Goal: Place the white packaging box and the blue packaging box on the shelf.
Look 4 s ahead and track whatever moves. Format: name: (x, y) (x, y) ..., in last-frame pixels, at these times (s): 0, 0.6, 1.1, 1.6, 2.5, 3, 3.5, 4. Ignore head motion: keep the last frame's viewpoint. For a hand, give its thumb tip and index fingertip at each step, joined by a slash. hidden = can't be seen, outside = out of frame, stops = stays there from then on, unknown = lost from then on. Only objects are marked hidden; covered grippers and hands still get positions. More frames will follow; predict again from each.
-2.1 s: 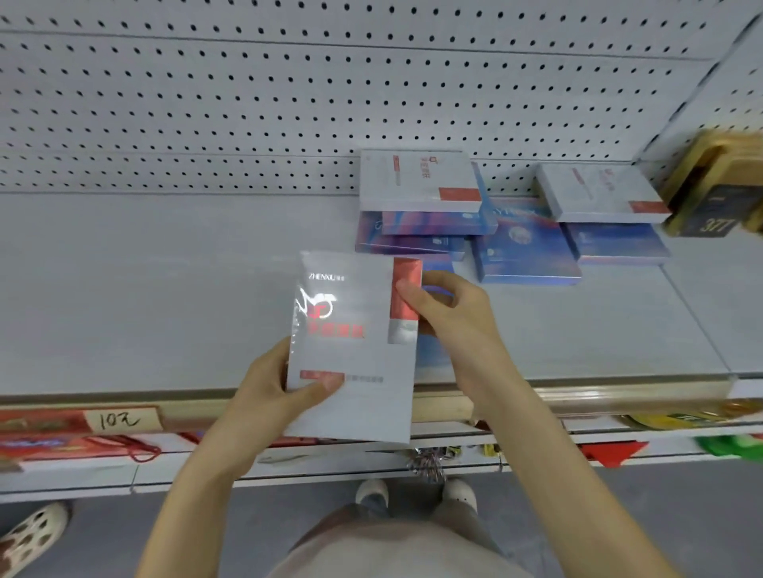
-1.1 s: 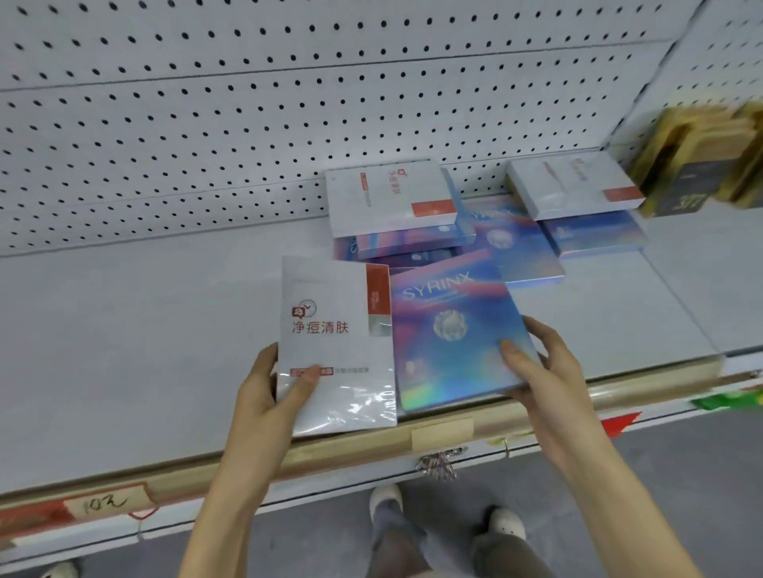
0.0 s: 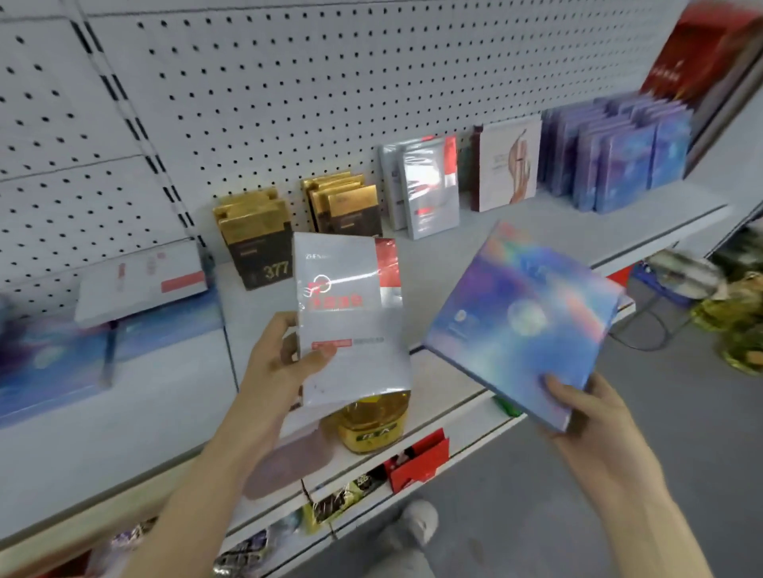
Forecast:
white box with red corner: (351, 317) (420, 213) (423, 204) (418, 204) (421, 219) stops
blue holographic SYRINX box: (525, 322) (522, 216) (509, 218) (524, 229) (714, 219) (687, 171) (687, 149) (679, 151)
left hand: (333, 347)/(321, 318) (416, 227)/(405, 221) (422, 215)/(404, 208) (421, 220)/(397, 211) (708, 222)/(691, 216) (676, 188)/(672, 175) (698, 153)/(684, 135) (680, 182)/(686, 143)
right hand: (544, 380)/(534, 337) (545, 221)/(541, 212) (533, 212)/(528, 214) (551, 229)/(547, 223) (745, 222)/(746, 209) (713, 169)/(707, 161) (689, 163)/(696, 146) (683, 165)/(685, 159)

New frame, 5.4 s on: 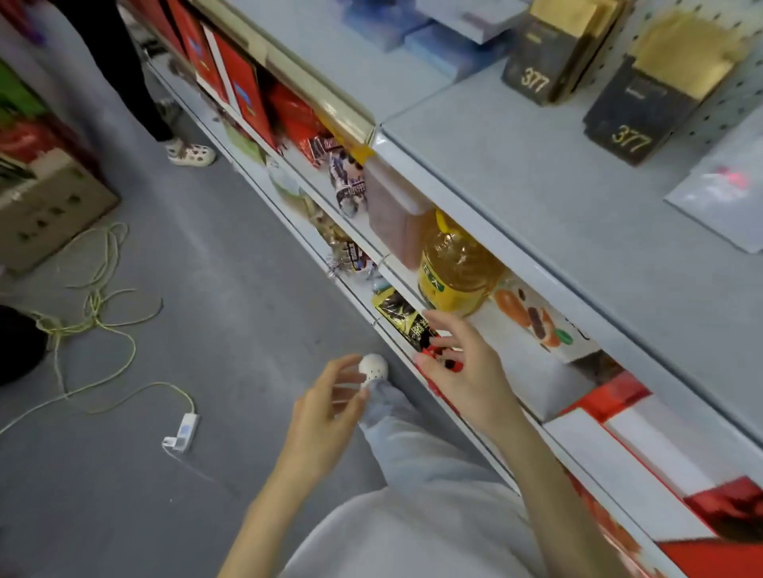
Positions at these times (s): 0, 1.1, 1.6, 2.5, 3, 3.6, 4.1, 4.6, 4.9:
white box with red corner: hidden hidden outside outside outside outside (378, 70) (578, 104) (687, 138)
blue holographic SYRINX box: hidden (368, 3) (368, 3) outside outside outside (492, 151) outside outside
left hand: (365, 391)/(371, 364) outside outside outside outside outside (360, 64)/(370, 64) (559, 102)/(576, 93) (665, 132)/(684, 121)
right hand: (413, 352)/(419, 307) outside outside outside outside outside (464, 109)/(499, 131) outside outside

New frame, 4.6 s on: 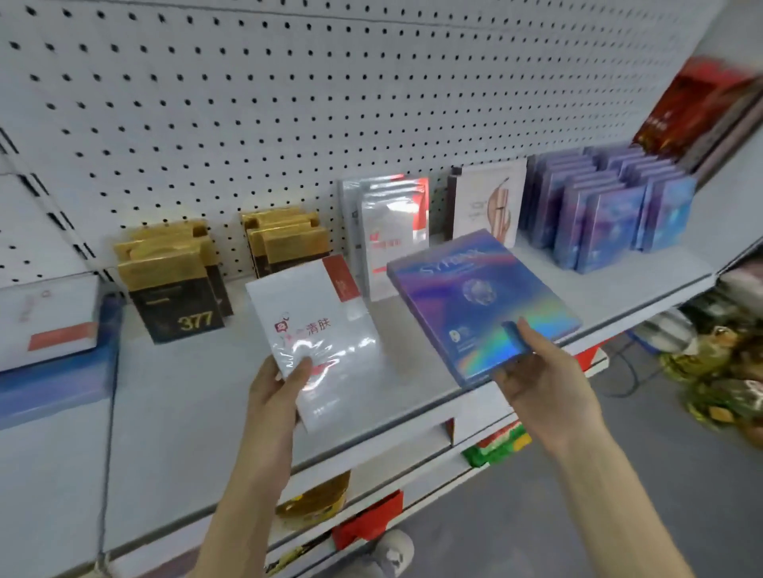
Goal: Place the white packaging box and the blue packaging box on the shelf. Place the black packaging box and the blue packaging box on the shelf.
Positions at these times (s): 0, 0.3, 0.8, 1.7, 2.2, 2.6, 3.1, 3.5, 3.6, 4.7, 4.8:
white box with red corner: (316, 340) (366, 281) (379, 255) (385, 256) stops
blue holographic SYRINX box: (483, 304) (476, 293) (482, 281) (538, 277) (615, 286) (592, 250) (592, 243) (592, 243) (592, 243) hidden hidden
left hand: (309, 355)/(301, 334) (357, 293)/(350, 277) (370, 279)/(362, 263) (545, 287)/(523, 278) (629, 298)/(619, 285) (601, 258)/(595, 244) (600, 269)/(593, 256) (636, 417)/(631, 401) (637, 467)/(639, 450) outside outside
right hand: (517, 323)/(505, 307) (496, 303)/(484, 289) (492, 286)/(475, 281) (572, 286)/(557, 278) (660, 299)/(673, 280) (627, 260)/(629, 247) (652, 252)/(657, 242) (645, 360)/(637, 343) (636, 405)/(625, 388) outside outside

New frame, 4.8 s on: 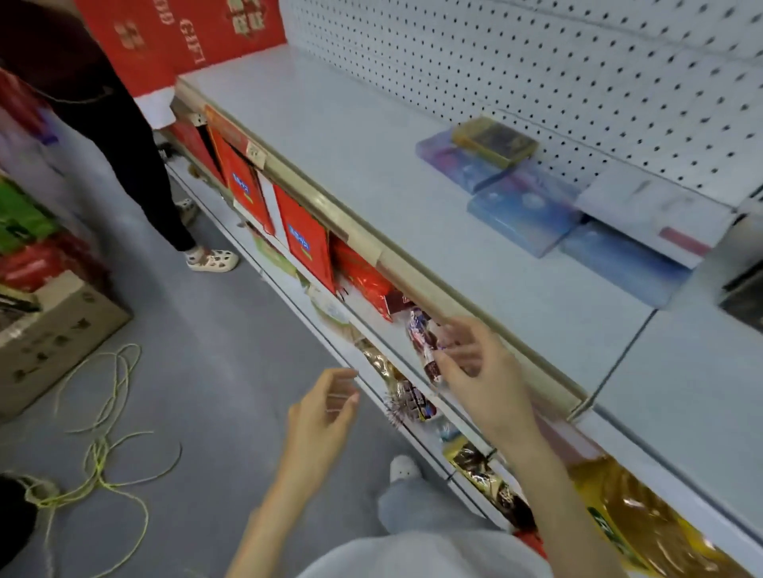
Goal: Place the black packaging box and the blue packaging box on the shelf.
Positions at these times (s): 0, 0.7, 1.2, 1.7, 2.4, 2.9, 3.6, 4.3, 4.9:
black and gold 377 box: (494, 141) (494, 141) (489, 143) (423, 160) (435, 189) (426, 175) (552, 303) outside outside
blue holographic SYRINX box: (459, 161) (459, 161) (457, 162) (393, 167) (402, 176) (389, 158) (481, 266) (695, 384) (647, 290)
left hand: (356, 398)/(362, 381) (379, 154)/(390, 137) (421, 157)/(431, 161) (352, 153)/(360, 172) (396, 140)/(404, 133) (387, 125)/(383, 107) (492, 208)/(510, 206) (697, 350)/(710, 377) (638, 233)/(627, 259)
right hand: (434, 354)/(437, 319) (486, 165)/(499, 146) (464, 164)/(483, 168) (418, 157)/(457, 154) (426, 191)/(440, 210) (415, 181)/(429, 196) (527, 317)/(554, 325) outside outside

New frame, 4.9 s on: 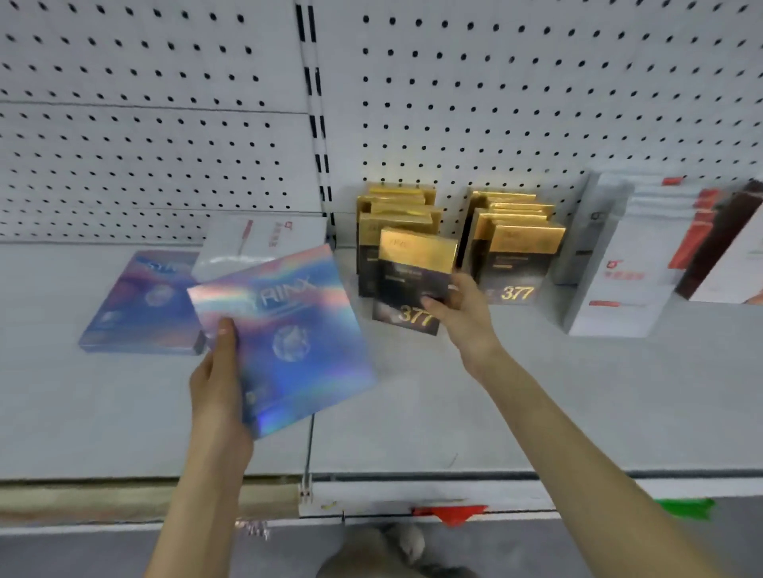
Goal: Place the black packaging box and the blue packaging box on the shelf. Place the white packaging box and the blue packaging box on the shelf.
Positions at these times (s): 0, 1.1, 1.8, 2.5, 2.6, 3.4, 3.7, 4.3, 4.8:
blue holographic SYRINX box: (286, 340) (430, 335) outside outside outside outside outside outside hidden
left hand: (222, 317)/(249, 327) (369, 305)/(388, 318) outside outside outside outside outside outside outside
right hand: (422, 300)/(433, 277) (480, 303)/(463, 309) outside outside outside outside outside outside outside

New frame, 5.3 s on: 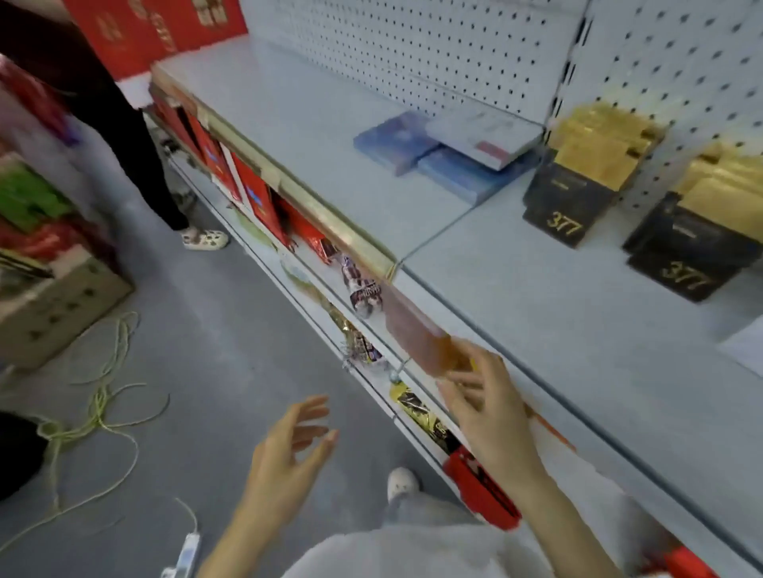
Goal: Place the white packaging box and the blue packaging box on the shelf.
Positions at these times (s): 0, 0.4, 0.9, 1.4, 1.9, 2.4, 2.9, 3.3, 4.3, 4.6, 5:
white box with red corner: (484, 132) (484, 132) (484, 133) (447, 151) (348, 134) (317, 122) (319, 123) (353, 118) (740, 374) outside outside
blue holographic SYRINX box: (399, 141) (399, 141) (395, 131) (373, 140) (344, 104) (367, 145) (360, 122) (422, 115) outside outside outside
left hand: (333, 434)/(333, 407) (341, 207)/(338, 187) (381, 148)/(387, 152) (349, 152)/(366, 161) (334, 132)/(343, 132) (303, 115)/(310, 119) (305, 114)/(310, 119) (334, 107)/(343, 110) (683, 373)/(688, 360) outside outside
right hand: (439, 378)/(447, 338) (451, 191)/(469, 173) (493, 148)/(511, 157) (488, 150)/(499, 147) (396, 113)/(400, 109) (379, 165)/(402, 175) (368, 147)/(389, 137) (399, 177)/(447, 168) outside outside outside

